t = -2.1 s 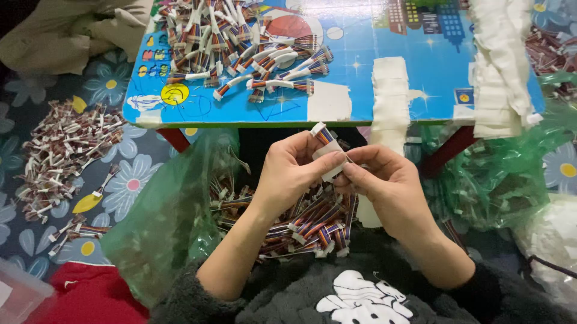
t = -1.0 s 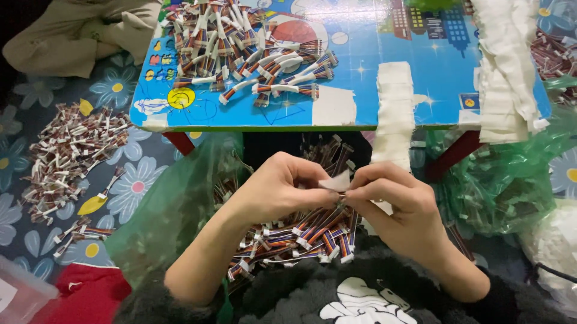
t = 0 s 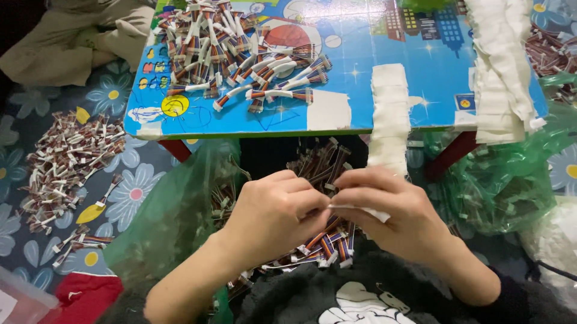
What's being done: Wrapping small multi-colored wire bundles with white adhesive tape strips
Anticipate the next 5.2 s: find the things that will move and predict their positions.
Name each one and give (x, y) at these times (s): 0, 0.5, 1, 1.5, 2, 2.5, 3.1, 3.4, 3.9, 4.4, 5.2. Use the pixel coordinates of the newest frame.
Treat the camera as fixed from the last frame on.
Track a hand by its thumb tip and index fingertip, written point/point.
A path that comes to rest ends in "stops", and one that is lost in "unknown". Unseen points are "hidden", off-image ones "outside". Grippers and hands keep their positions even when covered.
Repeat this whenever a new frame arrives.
multi-colored wire bundle: (332, 207) (334, 205) (292, 117) hidden hidden hidden hidden hidden hidden hidden hidden
multi-colored wire bundle: hidden hidden hidden hidden (333, 197) (350, 213) (376, 184) (426, 160) (435, 154) (437, 154) (404, 165)
white tape piece: hidden hidden hidden hidden hidden hidden hidden hidden hidden (408, 143) (383, 154)
left hand: (324, 209)/(319, 209) (336, 207)/(322, 211) (290, 109)/(297, 111) (305, 196)/(297, 187) (321, 194)/(329, 174) (346, 211)/(349, 209) (377, 106)/(367, 106) (387, 126)/(382, 129) (385, 119)/(381, 118) (400, 147)/(391, 143) (366, 169)/(361, 159)
right hand: (343, 214)/(337, 201) (352, 213)/(341, 201) (365, 183)/(356, 143) (373, 180)/(363, 153) (339, 204)/(333, 219) (358, 220)/(345, 229) (385, 193)/(368, 197) (430, 170)/(412, 169) (441, 162)/(422, 160) (443, 161)/(422, 160) (404, 174)/(388, 182)

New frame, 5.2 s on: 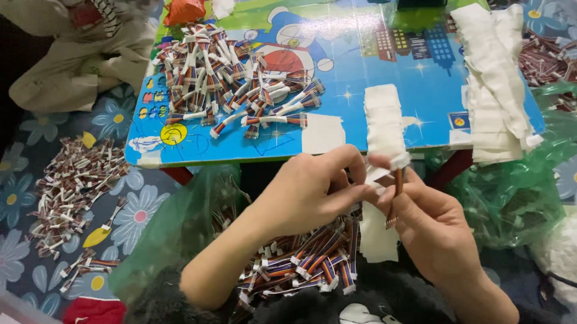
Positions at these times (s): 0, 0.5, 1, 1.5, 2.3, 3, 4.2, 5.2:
multi-colored wire bundle: (398, 189) (399, 183) (395, 186) (437, 117) (398, 143) (409, 136) (385, 155) (347, 197)
white tape piece: (376, 178) (371, 183) (368, 186) (394, 107) (364, 140) (376, 133) (352, 156) (349, 219)
taped wire bundle: (275, 119) (275, 119) (275, 119) (275, 119) (275, 119) (281, 122) hidden (268, 135)
left hand: (360, 193)/(354, 184) (272, 89)/(268, 82) (262, 60)/(257, 65) (355, 190)/(357, 212) (369, 209)/(366, 234) (293, 105)/(283, 104) (300, 99)/(292, 97) (346, 213)/(339, 212)
right hand: (398, 197)/(382, 206) (403, 192)/(387, 199) (400, 195)/(382, 201) (439, 131)/(417, 131) (409, 145)/(386, 145) (417, 143)/(400, 140) (395, 157)/(375, 155) (357, 211)/(340, 201)

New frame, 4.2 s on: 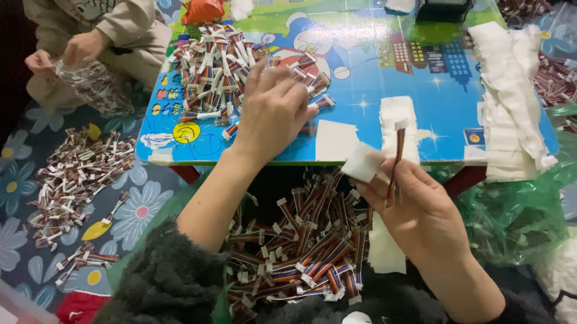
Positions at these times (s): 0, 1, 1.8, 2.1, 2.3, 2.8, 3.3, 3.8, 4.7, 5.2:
multi-colored wire bundle: (397, 164) (358, 204) (350, 205) (345, 220) (360, 231) (341, 232) (345, 230) (338, 185) (300, 107) (300, 107)
multi-colored wire bundle: hidden hidden hidden hidden hidden hidden hidden hidden (339, 231) (440, 182)
white tape piece: (362, 163) (358, 226) (352, 206) (345, 213) (352, 226) (340, 232) hidden hidden hidden hidden
left hand: (313, 104)/(304, 102) (357, 220)/(349, 219) (343, 192)/(341, 196) (340, 235)/(339, 235) (346, 242)/(339, 242) (335, 236)/(330, 237) (336, 229)/(336, 226) (331, 176)/(338, 181) (334, 209)/(343, 197) (370, 196)/(375, 185)
right hand: (407, 167)/(387, 164) (365, 219)/(348, 208) (369, 225)/(369, 220) (360, 240)/(357, 232) (366, 244)/(358, 210) (364, 243)/(355, 232) (360, 240)/(351, 227) (359, 213)/(341, 192) (347, 241)/(329, 255) (442, 200)/(425, 215)

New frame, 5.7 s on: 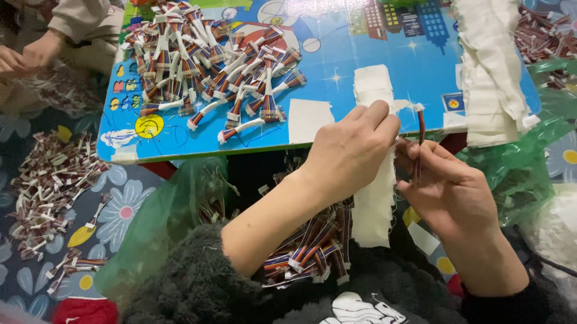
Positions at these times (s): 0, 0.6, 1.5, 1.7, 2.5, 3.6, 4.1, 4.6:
multi-colored wire bundle: (420, 144) (424, 140) (420, 141) (420, 141) (409, 150) (383, 192) (393, 203) (443, 167)
white tape piece: hidden hidden hidden hidden hidden (350, 217) (354, 228) (408, 196)
left hand: (381, 137)/(381, 131) (380, 139)/(382, 130) (377, 146)/(375, 135) (375, 149)/(371, 146) (365, 201)/(362, 202) (330, 214)/(320, 198) (344, 213)/(344, 206) (307, 195)/(300, 201)
right hand: (428, 146)/(417, 152) (433, 142)/(422, 147) (422, 153)/(408, 160) (421, 154)/(407, 160) (413, 163)/(397, 163) (370, 208)/(354, 208) (368, 210)/(369, 225) (415, 172)/(413, 190)

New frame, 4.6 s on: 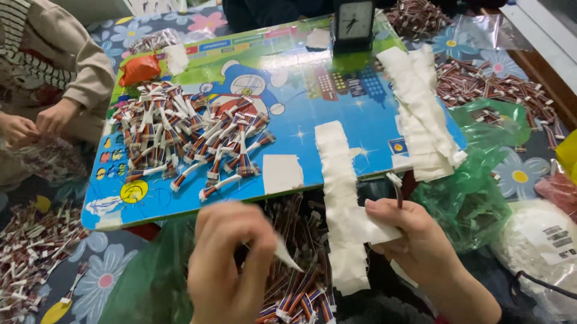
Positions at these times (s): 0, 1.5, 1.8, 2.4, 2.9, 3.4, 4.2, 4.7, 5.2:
multi-colored wire bundle: (398, 198) (365, 252) (344, 262) (377, 222) (470, 135) (399, 163) (413, 193) (355, 219) (366, 208)
white tape piece: (374, 227) (311, 201) (326, 203) (330, 221) (329, 222) (324, 230) (328, 238) (320, 242) (323, 211)
white tape piece: (285, 254) (290, 189) stops
white tape piece: hidden hidden hidden hidden (416, 151) (405, 157) (390, 164) stops
left hand: (276, 237)/(271, 242) (301, 223)/(301, 229) (320, 227)/(320, 228) (338, 241)/(338, 234) (333, 236)/(323, 246) (327, 236)/(322, 249) (335, 250)/(314, 265) (328, 243)/(299, 256) (340, 255)/(300, 189)
right hand: (377, 205)/(377, 221) (347, 237)/(343, 211) (346, 226)/(342, 218) (355, 226)/(364, 238) (440, 145)/(435, 143) (400, 168)/(400, 155) (399, 209)/(387, 189) (352, 234)/(341, 239) (361, 220)/(347, 223)

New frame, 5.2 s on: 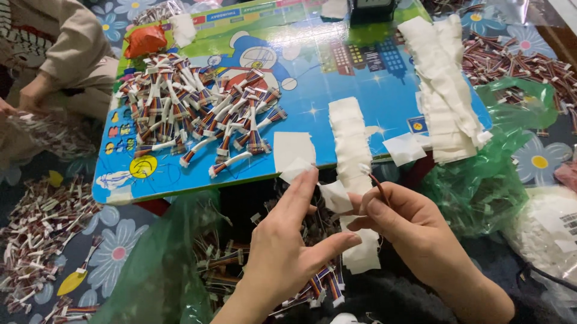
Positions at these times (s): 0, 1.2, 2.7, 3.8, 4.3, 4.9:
multi-colored wire bundle: (380, 193) (338, 205) (321, 225) (312, 218) (319, 209) (316, 240)
white tape piece: (335, 196) (345, 231) (322, 236) (312, 225) (323, 213) (315, 236)
left hand: (354, 241)/(313, 172) (336, 234)/(335, 235) (324, 233)/(305, 244) (322, 230)/(311, 233) (303, 213)/(312, 198) (307, 252)/(313, 250)
right hand: (376, 206)/(360, 208) (351, 221)/(337, 210) (560, 169)/(553, 176) (331, 232)/(323, 232) (340, 229)/(343, 225) (334, 253)/(339, 254)

